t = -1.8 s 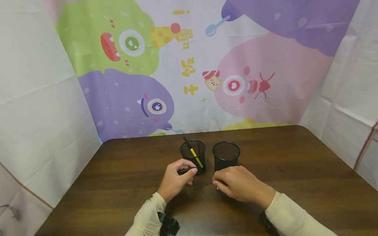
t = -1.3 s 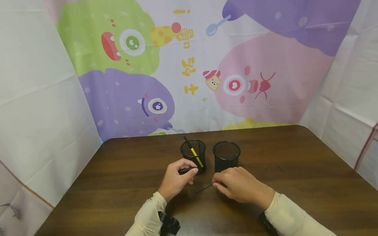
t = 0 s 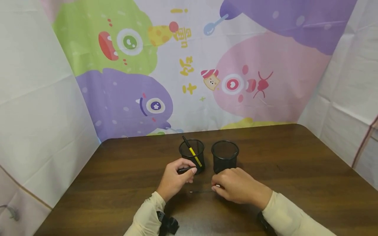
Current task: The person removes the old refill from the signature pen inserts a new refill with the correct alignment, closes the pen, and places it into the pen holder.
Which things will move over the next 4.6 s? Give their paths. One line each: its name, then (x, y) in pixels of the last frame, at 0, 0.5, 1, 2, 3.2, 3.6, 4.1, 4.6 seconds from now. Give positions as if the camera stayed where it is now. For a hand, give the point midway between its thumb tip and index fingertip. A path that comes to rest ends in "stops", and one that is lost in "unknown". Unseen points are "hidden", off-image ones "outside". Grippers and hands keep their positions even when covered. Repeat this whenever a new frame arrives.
right hand: (210, 186) (211, 181) (213, 174) (215, 157) (213, 154) (213, 156) (212, 160) (212, 160)

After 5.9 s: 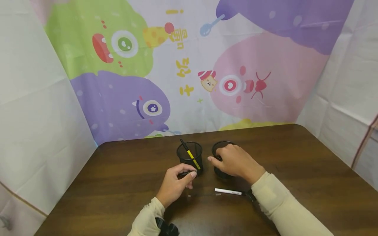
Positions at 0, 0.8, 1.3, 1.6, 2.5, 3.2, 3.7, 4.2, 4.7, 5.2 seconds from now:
right hand: (211, 159) (214, 155) (214, 149) (211, 149) (206, 150) (209, 153) (210, 157) (210, 161) (209, 162) (207, 167)

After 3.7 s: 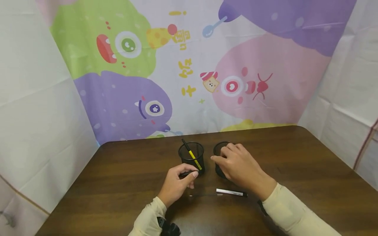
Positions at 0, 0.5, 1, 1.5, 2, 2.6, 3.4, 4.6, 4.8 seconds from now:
thin pen refill: hidden hidden (213, 166) (211, 169) (210, 168) (206, 171) (203, 175) stops
right hand: (212, 157) (212, 161) (211, 162) (209, 167) (208, 166) (206, 170) stops

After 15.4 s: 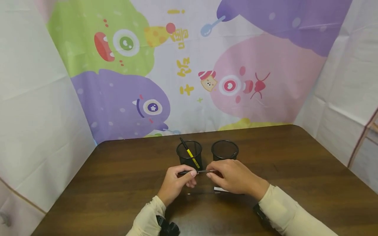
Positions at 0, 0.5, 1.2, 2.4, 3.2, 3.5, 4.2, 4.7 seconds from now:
white pen barrel: (220, 189) (220, 189) (220, 189) (220, 188) (220, 187) (220, 184) (217, 174) (217, 173)
right hand: (205, 171) (207, 172) (217, 183) (221, 188) (222, 185) (222, 183) (219, 175) (219, 172)

